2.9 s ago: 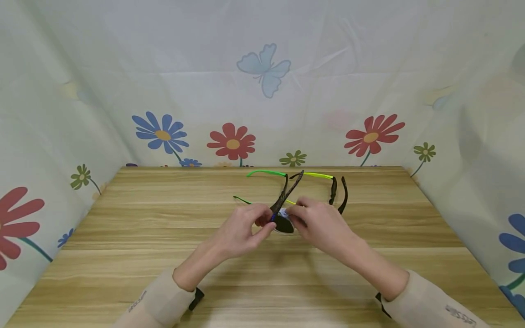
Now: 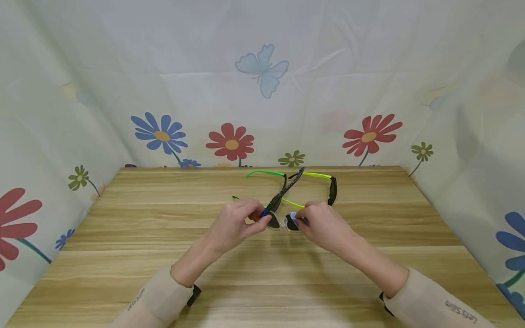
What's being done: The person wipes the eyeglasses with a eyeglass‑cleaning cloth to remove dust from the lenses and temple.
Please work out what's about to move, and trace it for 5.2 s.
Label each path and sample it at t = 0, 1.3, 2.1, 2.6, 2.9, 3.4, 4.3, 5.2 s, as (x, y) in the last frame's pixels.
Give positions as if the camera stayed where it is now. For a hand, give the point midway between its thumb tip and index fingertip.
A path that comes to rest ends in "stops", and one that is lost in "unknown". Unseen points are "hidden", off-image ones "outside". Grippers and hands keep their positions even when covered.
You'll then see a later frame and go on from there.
clear-framed sunglasses with black temples: (283, 220) (280, 226) (280, 225) (280, 226) (279, 225) (276, 224) (273, 222) (271, 223)
light blue cleaning cloth: (294, 217) (291, 227) (293, 223) (290, 226) (293, 223) (292, 217) (299, 219) (297, 223)
left hand: (271, 218) (269, 214) (270, 215) (269, 214) (268, 214) (264, 212) (258, 208) (256, 206)
right hand: (299, 220) (293, 227) (298, 226) (295, 229) (298, 227) (298, 220) (308, 221) (310, 223)

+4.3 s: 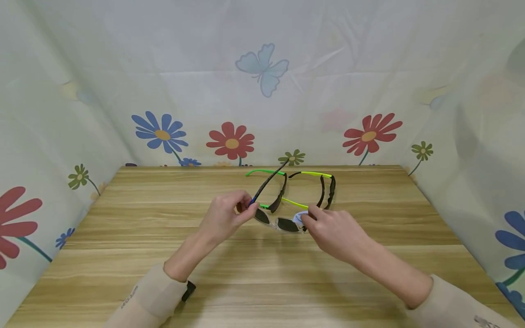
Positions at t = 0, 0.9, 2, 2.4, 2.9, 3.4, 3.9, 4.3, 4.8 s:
clear-framed sunglasses with black temples: (274, 220) (272, 222) (261, 226) (263, 226) (266, 225) (264, 226) stops
light blue cleaning cloth: (299, 218) (297, 222) (289, 241) (290, 243) (293, 245) (292, 247) (291, 248) stops
left hand: (259, 207) (257, 205) (253, 197) (254, 193) (266, 212) (270, 225) (270, 225) (272, 227) (270, 231)
right hand: (308, 219) (311, 222) (299, 235) (297, 236) (296, 240) (295, 243) (295, 245) stops

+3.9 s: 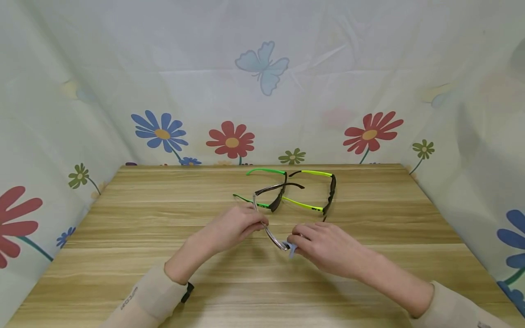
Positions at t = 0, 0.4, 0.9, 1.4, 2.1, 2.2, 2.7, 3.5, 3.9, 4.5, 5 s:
clear-framed sunglasses with black temples: (264, 225) (265, 225) (263, 227) (263, 228) (261, 227) (261, 227) (259, 226) (257, 227) (253, 228) (255, 229) (260, 229)
light blue cleaning cloth: (291, 248) (291, 252) (291, 251) (293, 250) (297, 245) (298, 244) (308, 238) (316, 234) (324, 224) (307, 240) (292, 252)
left hand: (270, 225) (272, 227) (270, 231) (270, 230) (269, 228) (268, 228) (266, 228) (264, 230) (260, 231) (262, 231) (267, 231)
right hand: (295, 245) (294, 248) (294, 248) (295, 247) (299, 243) (300, 242) (309, 236) (318, 233) (325, 225) (309, 239) (296, 251)

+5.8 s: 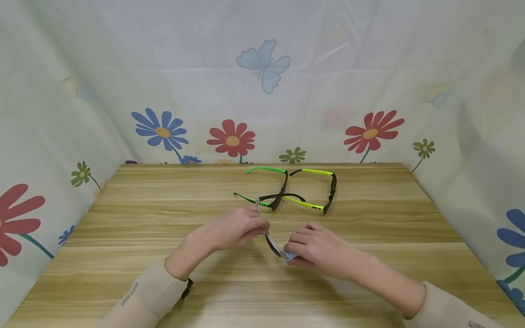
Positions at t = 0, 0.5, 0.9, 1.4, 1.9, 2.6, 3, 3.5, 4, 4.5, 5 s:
clear-framed sunglasses with black temples: (263, 228) (263, 228) (262, 226) (260, 226) (260, 227) (261, 231) (266, 233) (271, 237) (275, 240) stops
light blue cleaning cloth: (290, 256) (293, 254) (299, 248) (309, 242) (316, 237) (318, 215) (312, 207) (306, 205) (292, 207) (284, 209) (283, 207)
left hand: (270, 230) (270, 230) (270, 229) (269, 228) (267, 229) (266, 232) (271, 236) (277, 239) (281, 242) stops
right hand: (290, 256) (294, 253) (300, 247) (309, 241) (318, 235) (318, 217) (309, 209) (302, 205) (292, 208) (286, 210) (285, 209)

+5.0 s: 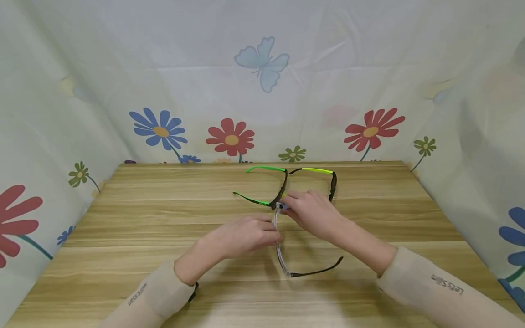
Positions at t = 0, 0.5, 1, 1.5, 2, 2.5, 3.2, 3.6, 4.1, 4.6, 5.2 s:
clear-framed sunglasses with black temples: (276, 241) (277, 238) (274, 237) (273, 236) (269, 233) (262, 229) (268, 232) (274, 235) (278, 238) stops
light blue cleaning cloth: (282, 207) (285, 204) (291, 204) (299, 203) (310, 202) (324, 199) (307, 199) (298, 202) (288, 207) (284, 206) (290, 206)
left hand: (281, 242) (281, 240) (280, 239) (277, 238) (273, 234) (268, 230) (272, 234) (277, 236) stops
right hand: (285, 209) (286, 207) (292, 207) (299, 206) (309, 206) (324, 203) (306, 200) (297, 203) (289, 208) (286, 208) (291, 207)

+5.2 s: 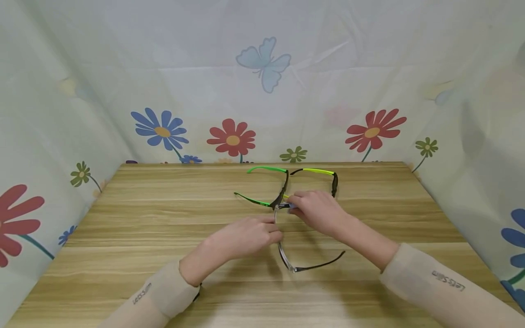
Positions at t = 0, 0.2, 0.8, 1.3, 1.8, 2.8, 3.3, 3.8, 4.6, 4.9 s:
clear-framed sunglasses with black temples: (278, 238) (276, 237) (271, 233) (249, 218) (235, 208) (225, 203) (223, 200) stops
light blue cleaning cloth: (291, 207) (295, 205) (312, 205) (333, 201) (336, 200) stops
left hand: (278, 236) (277, 234) (273, 230) (254, 222) (242, 211) (229, 204) (229, 200) (227, 196) (237, 193) (249, 195)
right hand: (292, 207) (297, 208) (311, 207) (332, 203) (338, 203) (341, 201) (341, 201) (341, 202) stops

